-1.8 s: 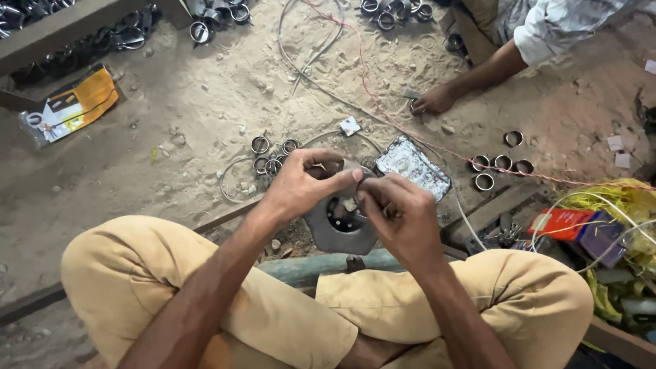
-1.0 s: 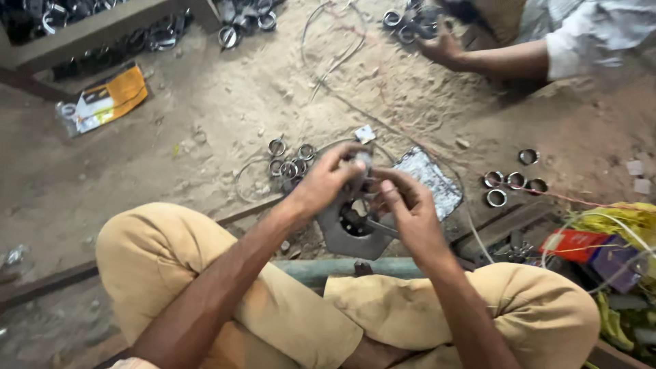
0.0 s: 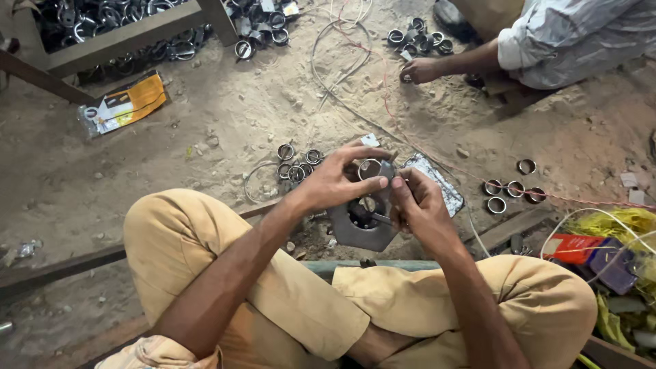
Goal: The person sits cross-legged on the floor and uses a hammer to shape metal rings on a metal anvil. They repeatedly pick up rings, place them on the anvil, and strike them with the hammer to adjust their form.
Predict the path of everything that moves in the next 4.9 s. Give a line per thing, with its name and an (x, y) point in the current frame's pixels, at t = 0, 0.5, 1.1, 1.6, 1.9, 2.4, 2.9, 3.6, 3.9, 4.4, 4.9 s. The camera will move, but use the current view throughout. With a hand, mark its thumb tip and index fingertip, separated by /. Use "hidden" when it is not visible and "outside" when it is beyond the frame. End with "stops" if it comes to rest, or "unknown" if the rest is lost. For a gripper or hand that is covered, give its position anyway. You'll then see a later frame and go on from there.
metal ring with spindle: (377, 172) (377, 175) (373, 178) (382, 175) (381, 174) (371, 162) (348, 153) (338, 149) (345, 167) (342, 176) (343, 180)
ball-peen hammer: (381, 218) (381, 218) (381, 218) (381, 218) (381, 218) (381, 218) (381, 218) (378, 219) (397, 225) (396, 190) (387, 186)
left hand: (385, 185)/(390, 159) (383, 190)/(394, 159) (382, 191)/(392, 160) (382, 180)/(391, 157) (381, 181)/(389, 156) (376, 173)/(382, 143) (337, 137)/(353, 134) (342, 152)/(343, 138) (340, 147)/(345, 152) (340, 157)/(344, 163) (347, 163)/(347, 172)
right hand: (395, 179)/(390, 190) (390, 185)/(388, 190) (385, 188)/(384, 192) (396, 182)/(394, 187) (394, 181)/(390, 185) (402, 175)/(398, 177) (400, 177)/(427, 159) (368, 228)/(382, 206) (376, 230)/(388, 224) (397, 196)/(407, 189) (387, 195)/(393, 187)

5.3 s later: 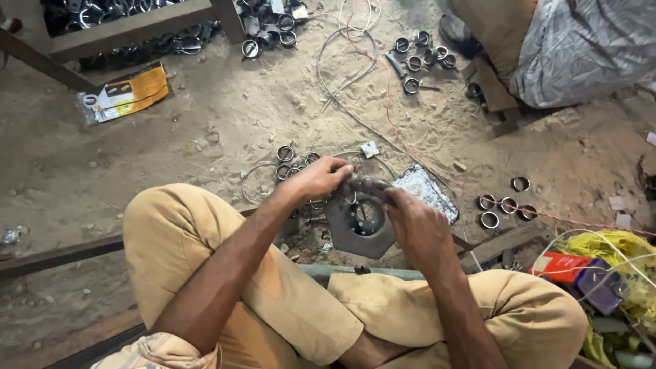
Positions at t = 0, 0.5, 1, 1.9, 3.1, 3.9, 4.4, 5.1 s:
metal ring with spindle: (346, 184) (350, 184) (347, 179) (351, 186) (371, 161) (364, 167) (365, 168) (362, 148)
ball-peen hammer: (387, 196) (386, 201) (386, 202) (401, 192) (421, 185) (407, 180) (414, 185) (431, 183)
left hand: (353, 168)/(353, 174) (355, 169)/(350, 171) (353, 166)/(349, 170) (361, 170)/(358, 172) (375, 171)/(386, 149) (368, 175)/(376, 155) (366, 177)/(375, 159) (354, 146)/(363, 131)
right hand: (389, 207)/(390, 194) (385, 209)/(388, 196) (382, 212)/(384, 194) (397, 199)/(401, 190) (415, 189)/(424, 168) (413, 192)/(407, 171) (417, 195)/(408, 174) (426, 185)/(435, 162)

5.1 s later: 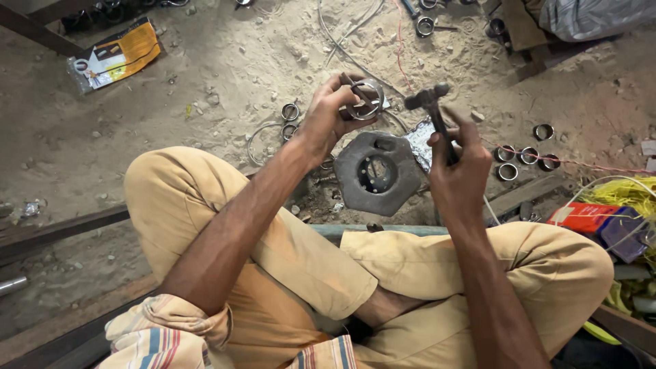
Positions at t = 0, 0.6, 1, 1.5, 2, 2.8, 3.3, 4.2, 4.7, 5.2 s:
metal ring with spindle: (364, 99) (394, 120) (384, 149) (383, 139) (376, 141) (370, 144) (387, 124) (375, 135) (372, 140) (375, 142)
ball-peen hammer: (442, 131) (453, 140) (447, 141) (445, 135) (436, 132) (418, 145) (474, 120) (438, 140) (442, 135) (429, 142)
left hand: (354, 98)/(364, 80) (368, 127)/(396, 94) (384, 155)/(400, 101) (386, 156)/(395, 113) (369, 160)/(389, 116) (367, 160)/(383, 121) (386, 150)/(387, 105) (375, 155)/(380, 117) (371, 161)/(382, 121) (373, 162)/(384, 120)
right hand: (436, 136)/(446, 110) (414, 144)/(438, 132) (413, 144)/(442, 128) (424, 126)/(438, 119) (428, 133)/(436, 109) (411, 152)/(412, 126) (465, 123)/(481, 94) (431, 141)/(432, 125) (438, 137)/(441, 119) (426, 146)/(429, 132)

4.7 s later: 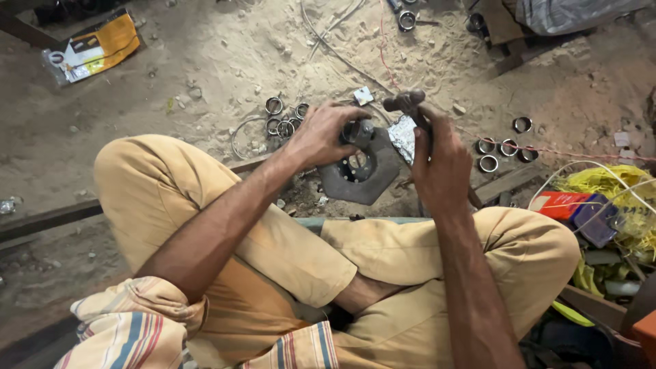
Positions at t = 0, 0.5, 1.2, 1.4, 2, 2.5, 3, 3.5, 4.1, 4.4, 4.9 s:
metal ring with spindle: (359, 133) (361, 135) (360, 129) (360, 129) (363, 129) (362, 129) (362, 135) (339, 80) (349, 80) (343, 78) (343, 106)
ball-peen hammer: (424, 126) (413, 135) (420, 136) (416, 136) (408, 137) (410, 137) (414, 143) (413, 140) (404, 159) (405, 152) (416, 147)
left hand: (358, 154)/(369, 115) (360, 155)/(370, 114) (362, 151)/(367, 115) (363, 153)/(369, 113) (363, 148)/(365, 113) (363, 146)/(361, 115) (364, 149)/(367, 114) (320, 70)/(354, 67) (322, 73)/(372, 54) (322, 65)/(361, 57) (328, 80)/(354, 97)
right hand: (421, 129)/(423, 111) (410, 138)/(413, 124) (415, 138)/(411, 121) (410, 138)/(411, 118) (407, 144)/(402, 123) (410, 144)/(405, 127) (407, 147)/(404, 125) (404, 141)/(408, 130) (383, 162)/(386, 146) (386, 153)/(389, 136) (399, 141)/(405, 129)

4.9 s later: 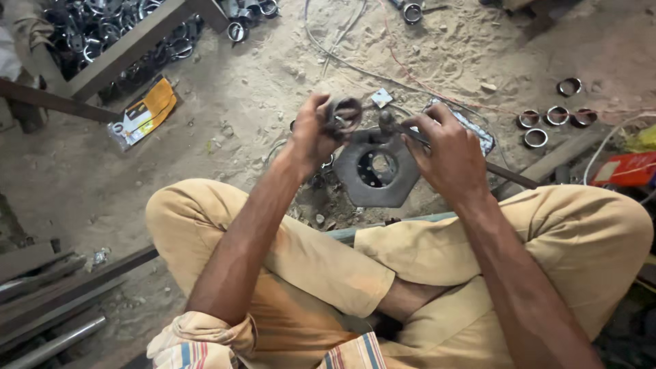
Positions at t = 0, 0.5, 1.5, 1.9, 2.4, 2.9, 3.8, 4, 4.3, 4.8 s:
metal ring with spindle: (344, 115) (359, 115) (358, 124) (357, 123) (355, 122) (349, 135) (363, 141) (359, 145) (351, 126) (338, 116)
ball-peen hammer: (421, 140) (422, 130) (406, 128) (403, 129) (400, 132) (401, 141) (414, 142) (410, 144) (418, 133) (416, 137)
left hand: (324, 94)/(354, 103) (362, 126)/(361, 103) (357, 125)/(362, 104) (358, 127)/(365, 109) (357, 124)/(363, 108) (354, 138)/(362, 117) (352, 158)/(364, 130) (352, 159)/(363, 131) (352, 140)/(354, 107) (337, 117)/(335, 87)
right hand: (402, 139)/(406, 125) (410, 129)/(417, 116) (399, 132)/(397, 111) (398, 138)/(394, 114) (396, 141)/(392, 114) (394, 147)/(391, 120) (401, 142)/(402, 117) (398, 144)/(398, 120) (409, 134)/(408, 112) (398, 137)/(399, 117)

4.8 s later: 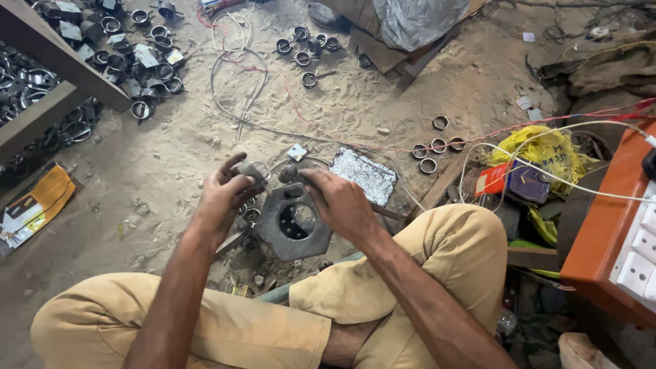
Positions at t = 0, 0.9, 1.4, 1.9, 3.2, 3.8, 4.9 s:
metal ring with spindle: (251, 178) (291, 188) (286, 192) (283, 203) (281, 197) (277, 179) (283, 176)
ball-peen hammer: (320, 186) (321, 189) (321, 190) (318, 193) (316, 189) (350, 163) (330, 190)
left hand: (250, 179)/(244, 154) (289, 206)/(287, 169) (289, 203)/(286, 169) (297, 224)/(294, 171) (294, 218)/(290, 175) (253, 194)/(280, 157) (279, 190)/(283, 156)
right hand: (305, 188)/(303, 171) (291, 212)/(301, 187) (300, 196)/(305, 191) (298, 198)/(298, 193) (299, 194)/(294, 189) (332, 156)/(332, 154) (306, 183)/(301, 181)

